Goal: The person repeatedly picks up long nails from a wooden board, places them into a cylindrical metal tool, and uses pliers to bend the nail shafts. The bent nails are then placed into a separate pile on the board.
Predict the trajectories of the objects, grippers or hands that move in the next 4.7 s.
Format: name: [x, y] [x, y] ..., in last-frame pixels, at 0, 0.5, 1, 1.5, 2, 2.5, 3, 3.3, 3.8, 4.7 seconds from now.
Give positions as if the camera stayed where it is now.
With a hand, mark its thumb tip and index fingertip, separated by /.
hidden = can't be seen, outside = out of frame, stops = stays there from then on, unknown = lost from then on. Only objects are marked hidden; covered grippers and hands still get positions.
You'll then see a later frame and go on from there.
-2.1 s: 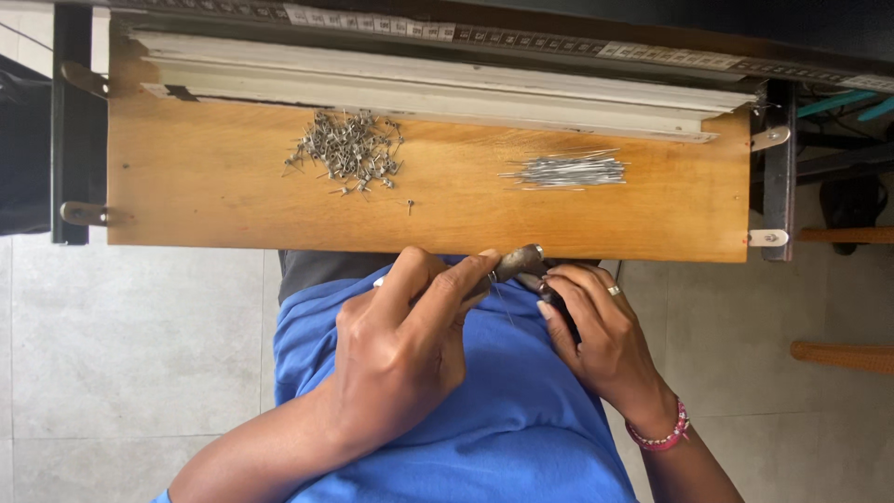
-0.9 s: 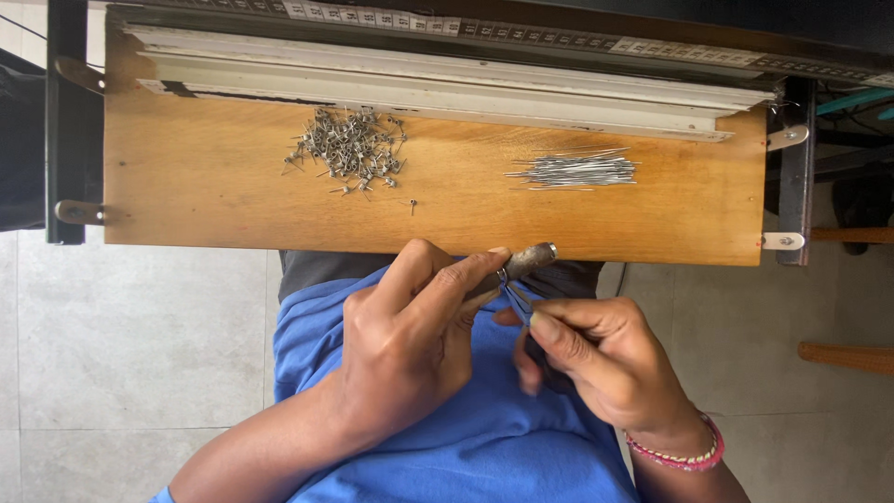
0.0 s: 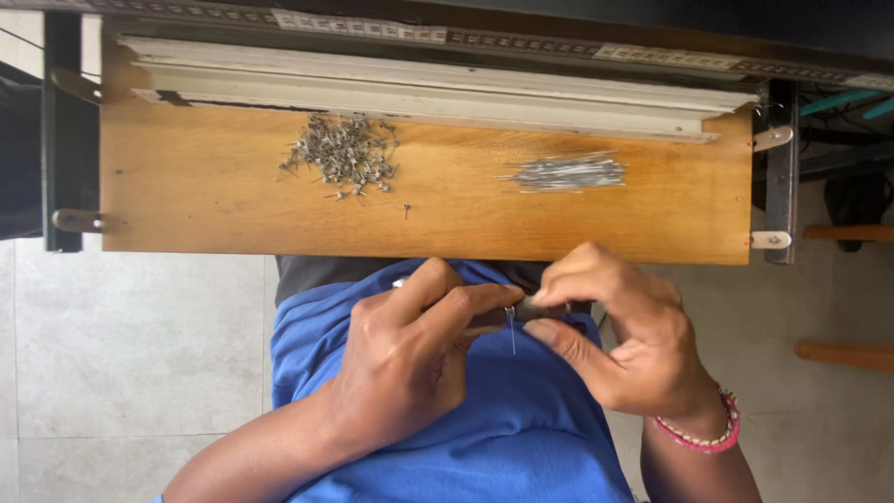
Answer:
dark-handled tool with thin metal rod: [489, 316] [489, 315] [273, 239] [413, 265] [477, 307] [464, 304] [469, 306] [472, 306] [490, 313] [489, 317]
cylindrical metal bending tool: [538, 307] [540, 312] [561, 307] [585, 301] [611, 294] [579, 293] [547, 292] [548, 299] [538, 308] [541, 309]
thin metal nail: hidden hidden hidden [590, 163] [535, 303] [528, 315] [512, 328] [511, 321] [519, 309] [514, 332]
left hand: [453, 318]/[511, 291] [445, 324]/[485, 325] [288, 238]/[254, 243] [439, 267]/[425, 252] [476, 315]/[498, 292] [489, 319]/[501, 294] [492, 313]/[500, 304] [489, 314]/[501, 300] [465, 312]/[508, 280] [447, 332]/[506, 296]
right hand: [531, 326]/[542, 299] [532, 324]/[529, 296] [580, 178]/[575, 143] [596, 158]/[590, 164] [563, 301]/[546, 303] [555, 312]/[540, 294] [569, 302]/[574, 297] [565, 308]/[584, 300] [546, 299]/[555, 322] [526, 325]/[537, 305]

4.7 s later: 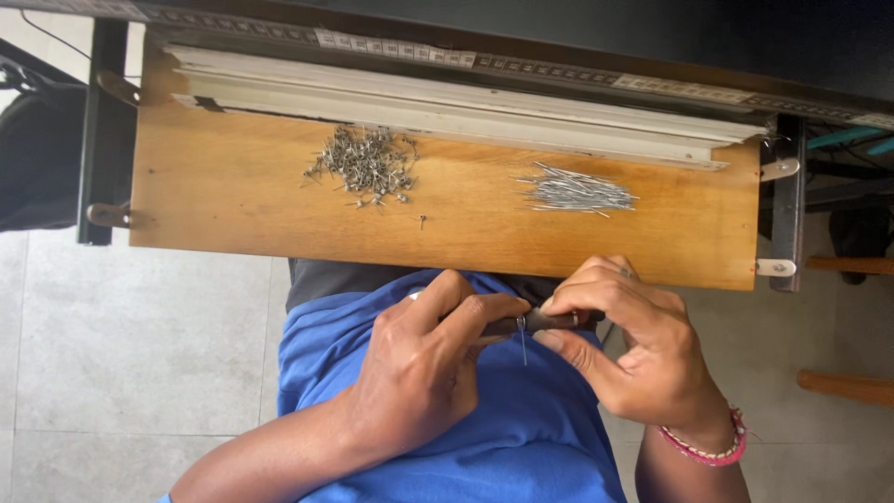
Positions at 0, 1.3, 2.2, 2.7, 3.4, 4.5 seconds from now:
dark-handled tool with thin metal rod: [500, 326] [398, 238] [489, 311] [474, 311] [496, 319] [496, 321]
cylindrical metal bending tool: [552, 320] hidden [595, 310] [556, 308] [541, 310] [548, 313]
thin metal nail: hidden [589, 170] [536, 315] [519, 344] [520, 352] [516, 318]
left hand: [458, 338]/[517, 306] [407, 245]/[401, 197] [501, 327]/[518, 302] [504, 325]/[506, 311] [476, 315]/[523, 293] [474, 315]/[523, 298]
right hand: [536, 334]/[548, 316] [593, 177]/[594, 187] [549, 318]/[550, 317] [567, 329]/[573, 313] [532, 321]/[531, 296] [526, 333]/[533, 293]

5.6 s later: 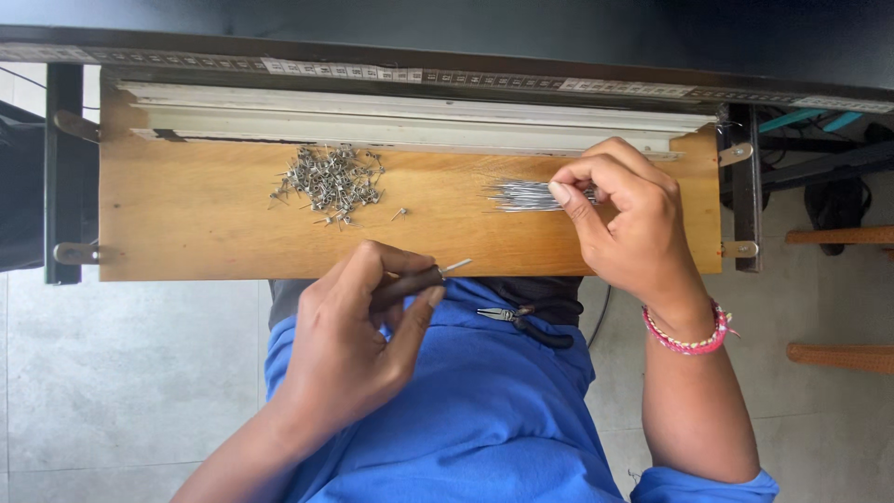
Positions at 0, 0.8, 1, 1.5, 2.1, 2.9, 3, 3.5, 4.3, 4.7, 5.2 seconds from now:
dark-handled tool with thin metal rod: [411, 284] [446, 315] [442, 320] [442, 318] [445, 311] [467, 327] [458, 315] [458, 325] [296, 252] [337, 269] [391, 291]
cylindrical metal bending tool: hidden [594, 302] [588, 309] [507, 307] [485, 306] [504, 318] [503, 305] [502, 317] [592, 232] hidden hidden
thin metal nail: hidden [521, 312] [518, 315] [490, 349] [467, 316] [485, 349] [479, 339] [482, 304] hidden hidden hidden
left hand: [435, 295]/[414, 286] [449, 326]/[468, 303] [464, 338]/[476, 306] [466, 329]/[471, 314] [443, 316]/[463, 301] [440, 330]/[487, 306] [432, 316]/[477, 293] [431, 328]/[470, 306] [305, 267]/[301, 260] [398, 236]/[393, 195] [399, 203]/[397, 171]
right hand: [557, 178]/[556, 191] [561, 307]/[553, 312] [553, 314]/[548, 315] [519, 325]/[520, 310] [501, 312]/[503, 304] [521, 304]/[545, 337] [489, 329]/[497, 294] [508, 310]/[512, 318] [561, 232]/[552, 237] [556, 180]/[554, 193] [562, 196]/[559, 197]

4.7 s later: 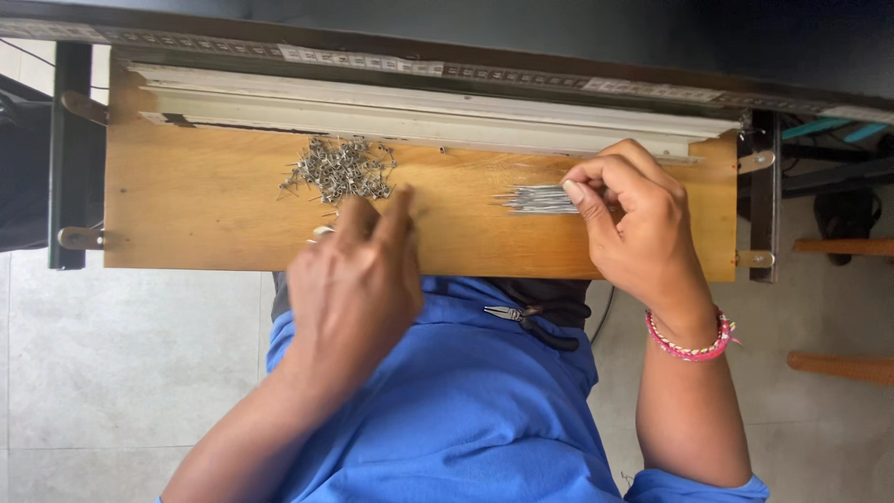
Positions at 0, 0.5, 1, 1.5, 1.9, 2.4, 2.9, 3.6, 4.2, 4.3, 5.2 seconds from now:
dark-handled tool with thin metal rod: [347, 263] [403, 288] [466, 317] [475, 321] [471, 317] [465, 318] [462, 312] [480, 320] [486, 324] [482, 321] [284, 252]
cylindrical metal bending tool: hidden hidden hidden hidden hidden hidden [537, 300] [526, 308] [525, 318] [530, 312] [603, 203]
thin metal nail: hidden hidden [525, 311] [526, 323] [530, 318] [517, 330] [505, 341] [502, 350] [504, 330] [502, 334] hidden
left hand: [409, 231]/[406, 188] [410, 197]/[410, 163] [490, 338]/[490, 300] [480, 326]/[511, 313] [490, 335]/[508, 306] [492, 338]/[501, 309] [492, 323]/[494, 308] [456, 321]/[500, 295] [465, 317]/[510, 299] [461, 321]/[502, 299] [294, 265]/[275, 255]
right hand: [573, 179]/[571, 193] [579, 196]/[577, 197] [554, 305]/[545, 305] [563, 323]/[544, 320] [567, 319]/[552, 315] [555, 325]/[535, 312] [558, 321]/[546, 310] [510, 330]/[523, 288] [538, 316]/[517, 311] [514, 333]/[524, 311] [577, 206]/[570, 205]

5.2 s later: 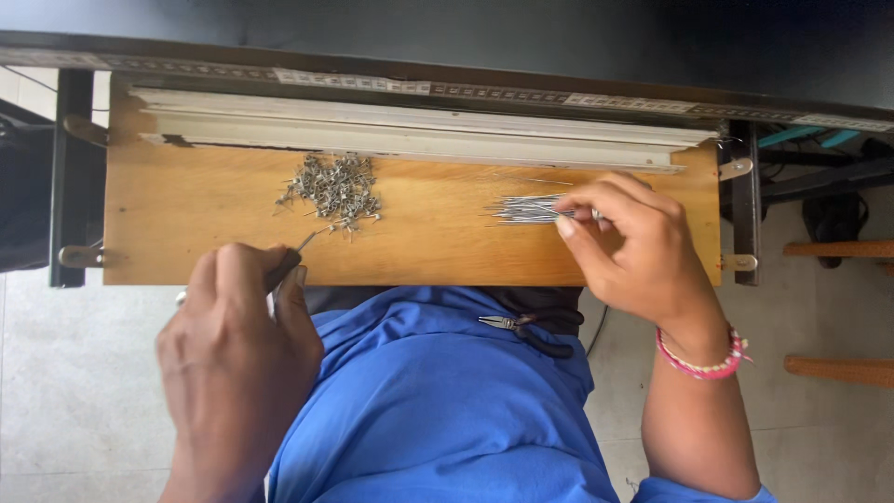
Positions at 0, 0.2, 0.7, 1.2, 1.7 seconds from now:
dark-handled tool with thin metal rod: [281, 268] [305, 270] [445, 300] [485, 331] [478, 332]
cylindrical metal bending tool: [590, 215] [591, 219] [596, 232] [592, 324] [583, 324]
left hand: [291, 281]/[272, 271] [324, 269]/[294, 276] [473, 312]/[460, 287] [482, 333]/[506, 324] [484, 339]/[506, 322]
right hand: [565, 218]/[558, 217] [538, 211]/[538, 183] [559, 232]/[561, 241] [524, 340]/[550, 324] [522, 339]/[543, 331]

